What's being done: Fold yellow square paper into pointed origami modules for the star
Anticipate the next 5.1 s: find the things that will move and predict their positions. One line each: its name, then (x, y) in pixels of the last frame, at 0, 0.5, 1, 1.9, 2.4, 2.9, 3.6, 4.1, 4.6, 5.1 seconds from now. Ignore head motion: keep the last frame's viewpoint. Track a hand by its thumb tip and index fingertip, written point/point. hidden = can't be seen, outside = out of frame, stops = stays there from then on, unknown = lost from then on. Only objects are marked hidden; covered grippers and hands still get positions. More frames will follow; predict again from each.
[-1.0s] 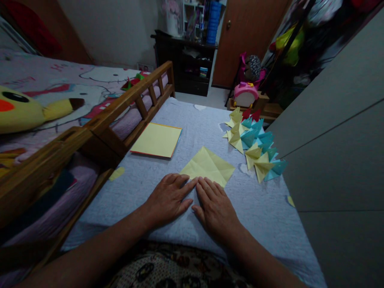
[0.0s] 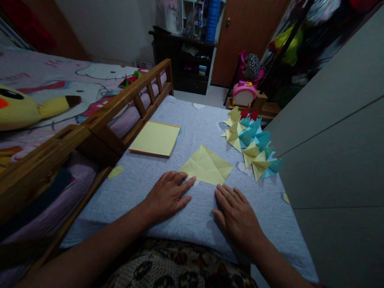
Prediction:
creased yellow origami paper: (206, 166) (206, 165) (206, 167) (203, 163) (213, 160) (208, 165) stops
left hand: (188, 195)/(196, 180) (187, 193)/(191, 180) (187, 194)/(193, 179) (197, 185)/(206, 164) (193, 176)/(200, 178) (186, 174)/(189, 176) (188, 177)/(188, 182) (186, 175)/(186, 178) (191, 184)/(197, 180) (203, 212)/(207, 190)
right hand: (215, 208)/(213, 193) (193, 194)/(191, 178) (223, 199)/(218, 188) (217, 179)/(215, 180) (219, 184)/(213, 170) (213, 187)/(206, 185) (212, 186)/(205, 187) (217, 179)/(216, 182) (217, 177)/(218, 170) (217, 176)/(219, 168)

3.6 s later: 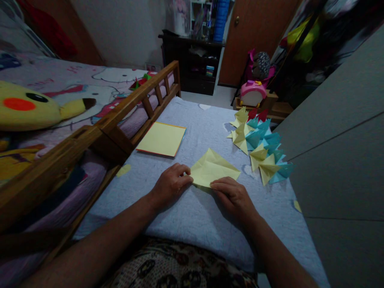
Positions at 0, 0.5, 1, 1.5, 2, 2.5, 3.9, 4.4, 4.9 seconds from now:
left hand: (192, 179)/(192, 183) (190, 177)/(190, 179) (195, 186)/(201, 182) (207, 215)/(211, 193) stops
right hand: (216, 189)/(209, 190) (221, 182)/(220, 185) (222, 180)/(223, 173) (222, 179)/(224, 171) (223, 179)/(224, 170) (224, 178)/(225, 169) (226, 179)/(227, 172) (226, 179)/(226, 173) (212, 189)/(205, 189)

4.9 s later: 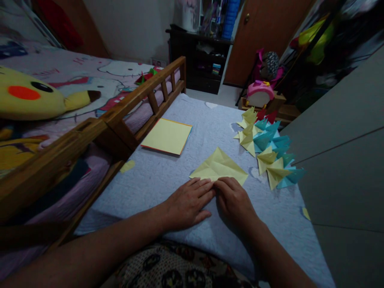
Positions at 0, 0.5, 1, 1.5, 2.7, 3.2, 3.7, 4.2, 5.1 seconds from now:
left hand: (211, 215)/(217, 192) (193, 181)/(195, 177) (195, 177)/(193, 178) (195, 177)/(193, 178) (194, 174)/(191, 178) (195, 175)/(191, 178) (195, 174)/(191, 178) (195, 174)/(191, 176) (199, 198)/(204, 184)
right hand: (219, 190)/(211, 190) (209, 194)/(205, 187) (212, 189)/(209, 186) (211, 181)/(211, 179) (206, 191)/(200, 183) (208, 182)/(209, 185) (206, 179)/(208, 183) (207, 176)/(208, 179) (210, 176)/(208, 178)

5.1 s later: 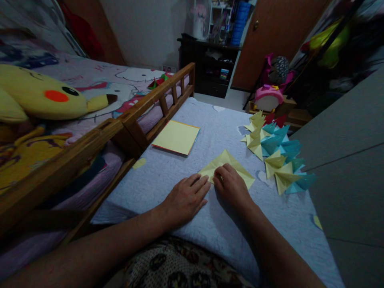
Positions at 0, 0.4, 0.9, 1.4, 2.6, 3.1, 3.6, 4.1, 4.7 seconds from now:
left hand: (205, 198)/(210, 184) (207, 198)/(213, 190) (206, 191)/(213, 178) (199, 187)/(207, 176) (204, 189)/(209, 173) (204, 188)/(204, 169) (206, 191)/(212, 178) (209, 189)/(204, 168) (209, 193)/(212, 175)
right hand: (216, 177)/(215, 179) (217, 179)/(216, 180) (215, 179)/(211, 180) (216, 180)/(212, 181) (215, 172)/(214, 170) stops

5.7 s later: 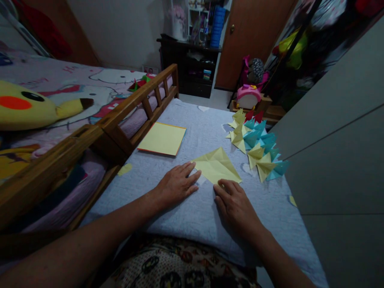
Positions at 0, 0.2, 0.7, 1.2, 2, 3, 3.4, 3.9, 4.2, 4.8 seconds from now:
creased yellow origami paper: (218, 167) (218, 168) (218, 169) (215, 167) (211, 168) (208, 167) stops
left hand: (196, 186)/(200, 173) (196, 187)/(199, 174) (195, 186)/(199, 174) (209, 180)/(219, 165) (186, 176)/(194, 180) (190, 177)/(189, 181) (189, 176)/(187, 180) (187, 175)/(187, 176) (205, 201)/(212, 189) (205, 205)/(210, 190)
right hand: (218, 196)/(212, 188) (223, 201)/(217, 191) (231, 202)/(225, 201) (228, 183)/(227, 168) (217, 190)/(209, 185) (215, 186)/(209, 188) (221, 180)/(223, 187) (220, 178)/(221, 172) (220, 178)/(221, 169) (223, 177)/(223, 169)

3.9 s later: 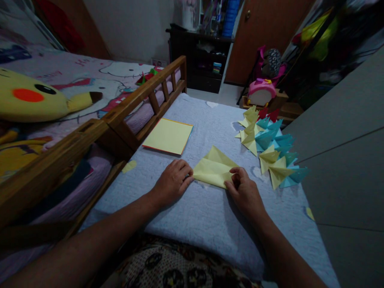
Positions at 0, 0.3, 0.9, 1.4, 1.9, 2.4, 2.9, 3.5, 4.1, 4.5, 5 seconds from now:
left hand: (192, 176)/(192, 177) (210, 206)/(218, 194) (210, 209)/(216, 193) (209, 209)/(216, 193) (209, 210)/(216, 192) (208, 209)/(215, 192) (209, 209)/(215, 192) (208, 209)/(216, 189) (207, 207)/(216, 191) (194, 175)/(194, 175) (191, 174)/(190, 176)
right hand: (228, 182)/(229, 175) (228, 182)/(229, 172) (231, 181)/(231, 171) (230, 180)/(232, 172) (231, 180)/(232, 172) (231, 179)/(232, 172) (230, 181)/(225, 180) (222, 195)/(212, 181) (219, 195)/(211, 182) (210, 194)/(204, 182) (203, 200)/(197, 184)

